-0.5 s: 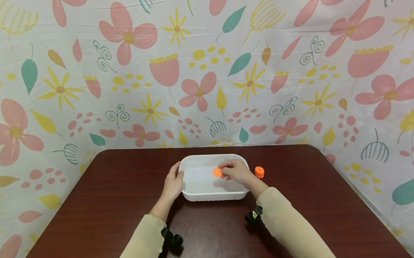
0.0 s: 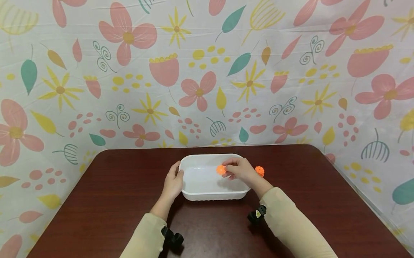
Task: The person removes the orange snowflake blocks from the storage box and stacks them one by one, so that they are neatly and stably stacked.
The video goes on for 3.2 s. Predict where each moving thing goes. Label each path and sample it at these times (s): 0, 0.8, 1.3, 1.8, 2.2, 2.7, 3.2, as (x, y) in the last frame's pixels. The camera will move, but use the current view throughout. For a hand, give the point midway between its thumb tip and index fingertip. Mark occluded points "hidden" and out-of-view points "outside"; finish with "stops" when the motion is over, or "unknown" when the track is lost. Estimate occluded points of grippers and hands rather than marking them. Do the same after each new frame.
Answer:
orange snowflake block: (221, 170) (233, 163) (241, 160) (250, 161) (255, 162) (260, 166) (259, 168)
right hand: (230, 167) (242, 161) (250, 159) (260, 160) (266, 162) (270, 164) (271, 166)

